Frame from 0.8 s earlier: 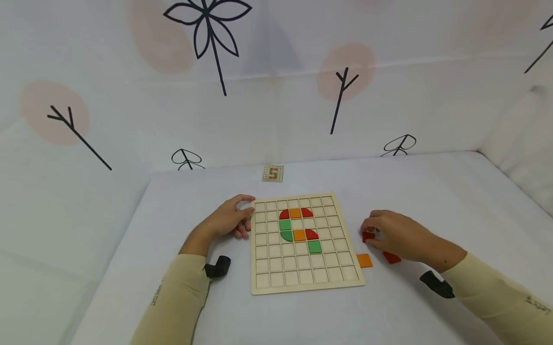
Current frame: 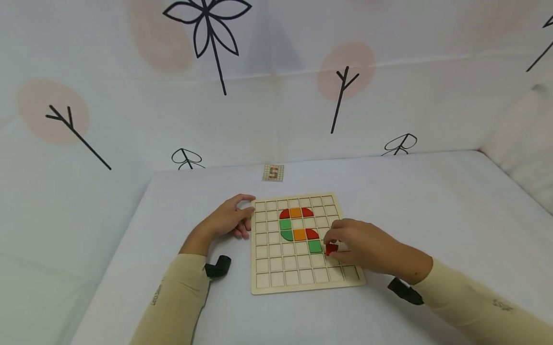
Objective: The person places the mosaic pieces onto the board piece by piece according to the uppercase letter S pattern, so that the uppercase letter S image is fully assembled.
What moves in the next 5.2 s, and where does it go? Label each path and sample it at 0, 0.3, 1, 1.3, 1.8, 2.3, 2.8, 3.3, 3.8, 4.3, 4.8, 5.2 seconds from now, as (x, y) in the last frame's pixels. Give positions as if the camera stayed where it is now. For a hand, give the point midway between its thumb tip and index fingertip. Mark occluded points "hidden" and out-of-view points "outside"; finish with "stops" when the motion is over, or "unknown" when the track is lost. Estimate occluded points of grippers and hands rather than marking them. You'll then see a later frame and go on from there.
red quarter-circle mosaic piece: (332, 248) (321, 257) (316, 259) stops
orange square mosaic piece: (364, 259) (364, 259) (364, 259) (364, 259) (364, 259) (364, 259) (364, 259) (364, 259) (364, 259) (365, 259) (361, 245) (335, 242)
right hand: (336, 255) (326, 263) (321, 265) (321, 265) (322, 263) (322, 262) (354, 260) (369, 265) (370, 265) (370, 265) (367, 251) (342, 249)

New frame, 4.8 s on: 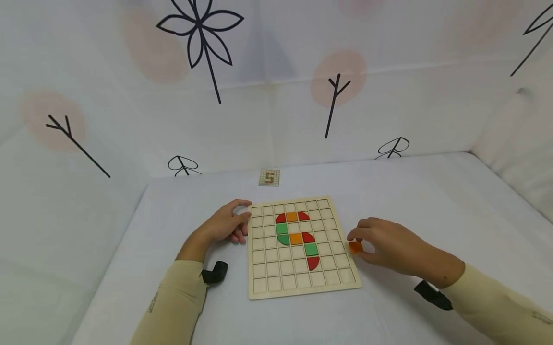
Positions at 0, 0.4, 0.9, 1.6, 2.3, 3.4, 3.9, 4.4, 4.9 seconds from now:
orange square mosaic piece: (356, 247) (331, 245) (306, 249) (299, 258) (300, 264) stops
right hand: (362, 253) (337, 252) (312, 253) (303, 266) (305, 268) (304, 269) (324, 261) (364, 257) (389, 262)

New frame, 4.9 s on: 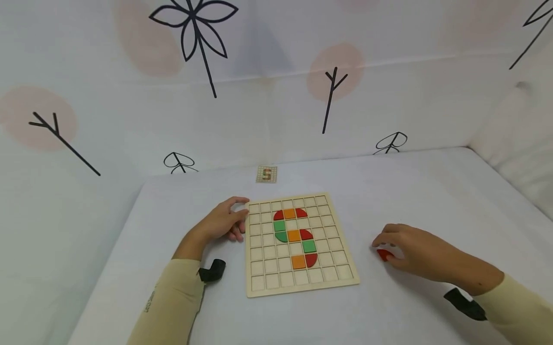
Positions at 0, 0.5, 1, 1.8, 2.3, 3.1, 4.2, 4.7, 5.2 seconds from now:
red quarter-circle mosaic piece: (385, 254) (385, 254) (383, 253) (377, 253) (362, 249) (308, 243) (284, 253) stops
right hand: (387, 258) (389, 261) (387, 260) (383, 259) (363, 253) (311, 246) (291, 257) (290, 261) (291, 262)

